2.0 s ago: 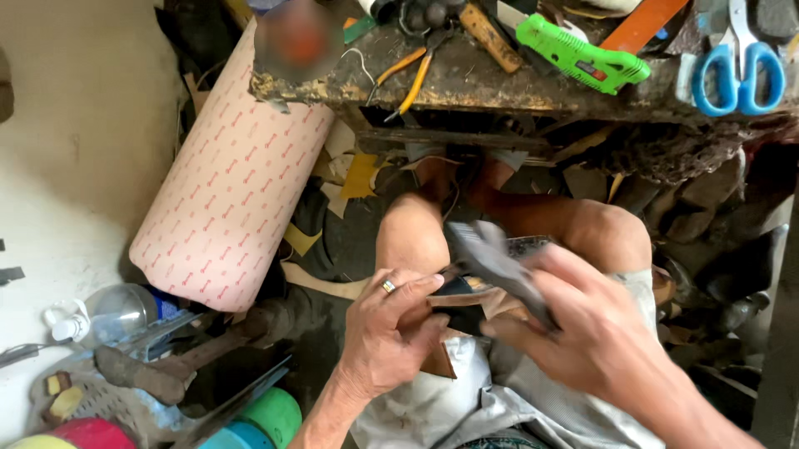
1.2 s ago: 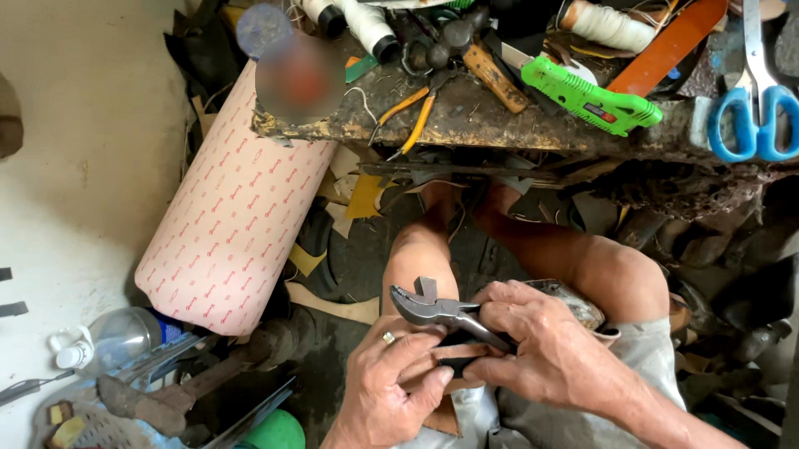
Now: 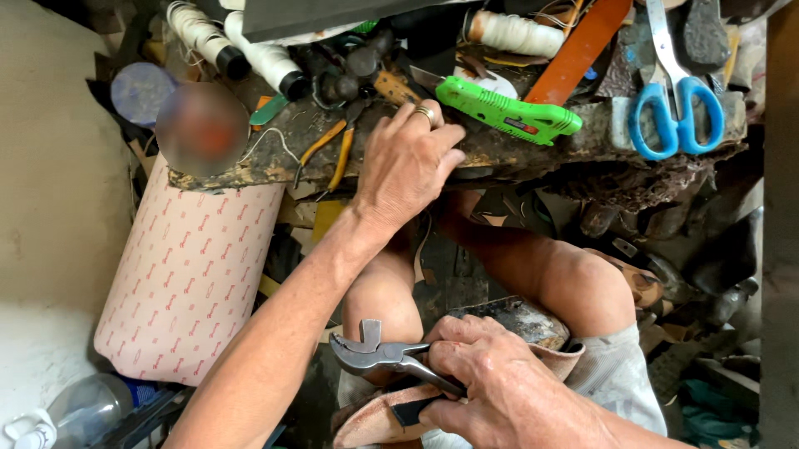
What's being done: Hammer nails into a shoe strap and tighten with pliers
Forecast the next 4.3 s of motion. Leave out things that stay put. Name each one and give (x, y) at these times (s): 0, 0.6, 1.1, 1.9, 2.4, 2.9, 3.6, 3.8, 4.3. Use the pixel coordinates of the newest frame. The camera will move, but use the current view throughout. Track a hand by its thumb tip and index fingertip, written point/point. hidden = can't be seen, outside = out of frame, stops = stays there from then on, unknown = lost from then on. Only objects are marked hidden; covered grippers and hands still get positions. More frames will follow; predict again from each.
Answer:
metal lasting pliers with hammer head: (385, 357) (386, 352) (391, 347) (377, 345) (378, 344) (382, 345) (409, 344) (595, 423) outside
tan sandal with black straps on a shoe last: (456, 393) (457, 389) (458, 395) (456, 417) (456, 416) (449, 415) (437, 423) (431, 428) (430, 427)
left hand: (462, 158)/(452, 142) (470, 146)/(454, 146) (270, 180)/(282, 171) (394, 429)/(400, 415) (396, 424)/(403, 410) (391, 430)/(398, 412) (393, 422)/(396, 412) (384, 437)/(394, 417) (387, 425)/(391, 418)
right hand: (420, 416)/(447, 389) (426, 410)/(453, 385) (436, 408)/(463, 385) (424, 414)/(449, 390) (426, 412)/(449, 387) (419, 413)/(451, 395) (417, 432)/(460, 398) outside outside

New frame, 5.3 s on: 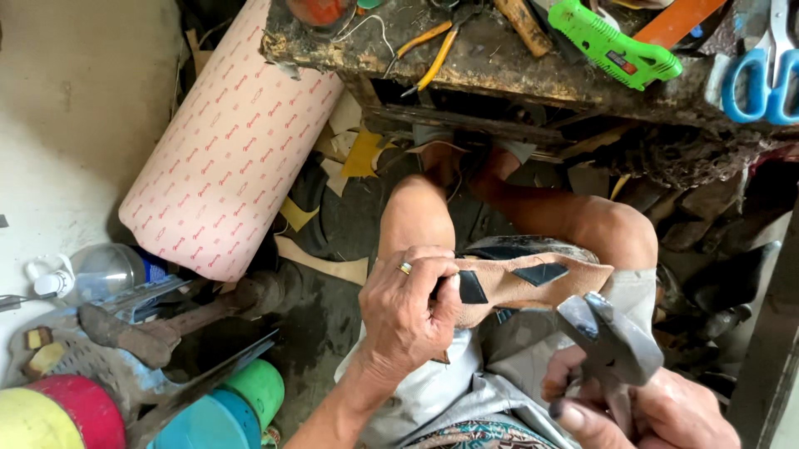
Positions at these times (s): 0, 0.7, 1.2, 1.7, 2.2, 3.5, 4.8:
metal lasting pliers with hammer head: (614, 355) (490, 296) (575, 273) (738, 311) (719, 317) (680, 319) (479, 177)
tan sandal with black straps on a shoe last: (497, 282) (495, 281) (484, 283) (489, 281) (487, 280) (488, 279) (472, 278)
left hand: (452, 273)/(450, 272) (450, 267)/(449, 270) (436, 271)/(449, 272) (449, 283)/(448, 253) (450, 282)/(409, 221) (456, 284)/(408, 219) (469, 325)/(408, 271)
right hand: (554, 401)/(558, 385) (488, 341)/(515, 356) (544, 365)/(549, 359) (646, 396)/(602, 406) (716, 359)/(633, 335) (580, 400)/outside (500, 250)/(514, 227)

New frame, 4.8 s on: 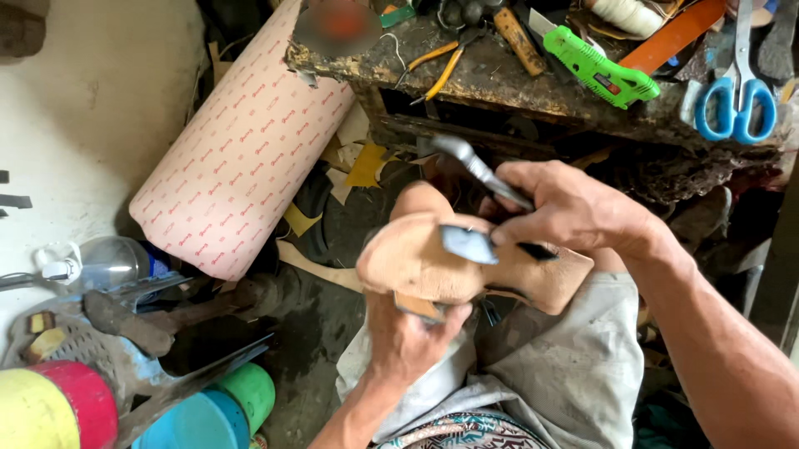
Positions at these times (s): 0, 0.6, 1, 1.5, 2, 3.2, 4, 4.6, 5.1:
metal lasting pliers with hammer head: (481, 172) (653, 295) (635, 352) (609, 312) (606, 306) (597, 311) (601, 305) (598, 302) (597, 335)
tan sandal with black straps on a shoe last: (472, 262) (495, 290) (516, 310) (518, 313) (514, 308) (554, 316) (556, 315) (558, 299) (545, 336)
left hand: (468, 302)/(414, 253) (533, 276)/(549, 230) (551, 290)/(566, 232) (545, 288)/(569, 237) (563, 271)/(575, 232) (620, 241)/(613, 249) (581, 292)/(580, 229) (570, 270)/(567, 226) (573, 308)/(573, 251)
right hand: (498, 239)/(511, 218) (578, 339)/(628, 358) (618, 395)/(582, 376) (607, 363)/(626, 385) (594, 337)/(599, 345) (610, 329)/(633, 337) (610, 325)/(629, 335) (602, 320)/(643, 329) (610, 372)/(626, 386)

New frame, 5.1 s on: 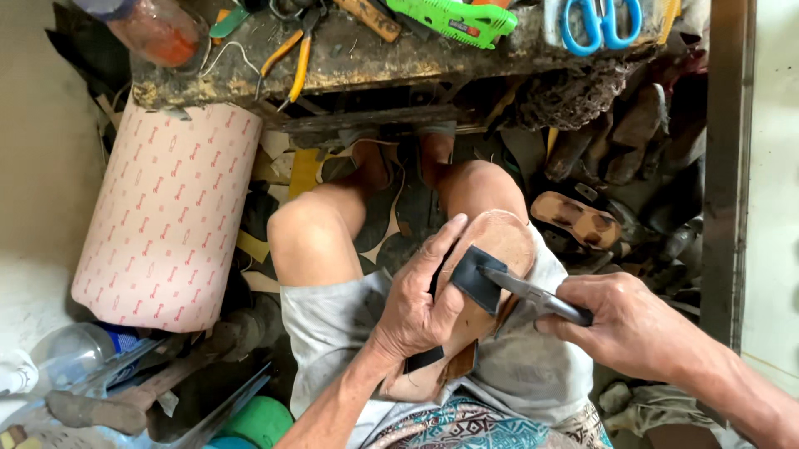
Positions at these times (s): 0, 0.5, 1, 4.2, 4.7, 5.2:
small nail: hidden hidden hidden (241, 78) (287, 99) (448, 251)
left hand: (460, 285)/(458, 221) (474, 270)/(481, 241) (476, 275)/(479, 230) (223, 65)/(226, 63) (280, 95)/(277, 85) (439, 250)/(439, 249)

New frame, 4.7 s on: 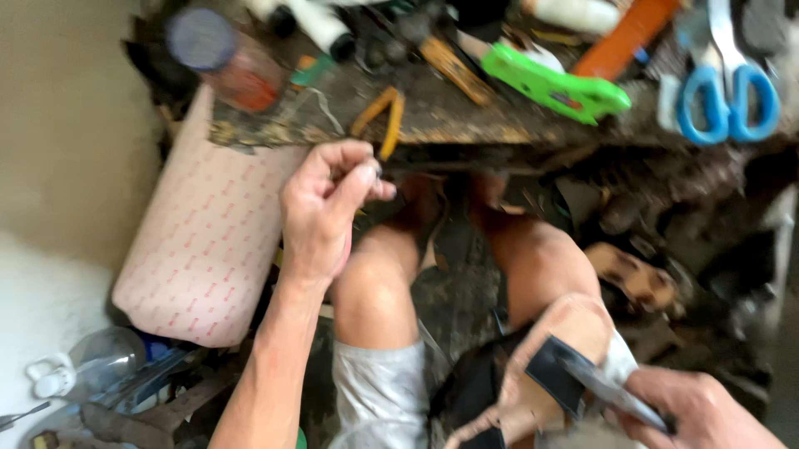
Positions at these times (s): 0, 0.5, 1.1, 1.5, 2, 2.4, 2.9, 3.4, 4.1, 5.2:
metal lasting pliers with hammer head: (597, 380) (598, 395) (593, 391) (592, 390) (594, 391) (604, 395) (663, 430) (605, 407) (696, 420) (655, 389)
tan sandal with black straps on a shoe last: (531, 389) (532, 409) (535, 412) (533, 411) (534, 411) (543, 415) (571, 438) (578, 440) (574, 443) (580, 440)
small nail: (377, 171) (546, 369) (551, 372) (550, 372) (550, 373) (560, 377) (578, 388) hidden hidden hidden
left hand: (371, 168)/(368, 154) (536, 366)/(535, 363) (538, 367)/(539, 366) (537, 368)/(540, 367) (537, 368)/(538, 369) (548, 375)/(549, 372) (566, 393)/(566, 382) (563, 395)/(564, 388) (560, 396)/(564, 390) (582, 415)/(562, 389)
right hand: (615, 415)/(642, 425) (612, 422)/(646, 442) (615, 420)/(650, 439) (613, 420)/(650, 437) (614, 419)/(652, 438) (614, 424)/(650, 444) outside outside outside outside

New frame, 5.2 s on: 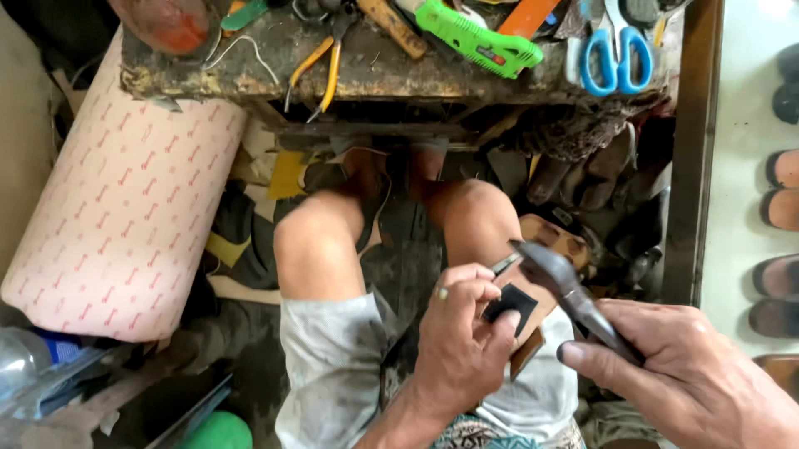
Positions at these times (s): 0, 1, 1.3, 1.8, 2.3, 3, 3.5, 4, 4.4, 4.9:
metal lasting pliers with hammer head: (564, 289) (605, 302) (756, 332) (607, 285) (532, 323) (770, 423) (685, 295) (581, 294) (624, 251) (530, 320)
left hand: (507, 313)/(490, 295) (507, 315)/(470, 251) (506, 315)/(470, 252) (504, 317)/(494, 303) (504, 317)/(488, 304) (507, 317)/(487, 281) (509, 318)/(464, 256) (510, 322)/(465, 261) (520, 325)/(447, 259) (517, 325)/(447, 259)
right hand: (571, 356)/(616, 380) (573, 386)/(580, 394) (691, 400)/(656, 390) (586, 357)/(582, 365) (543, 383)/(577, 397) (681, 418)/(693, 438) (614, 404)/(614, 401) (575, 380)/(598, 400) (616, 355)/(625, 355) (544, 365)/(614, 388)

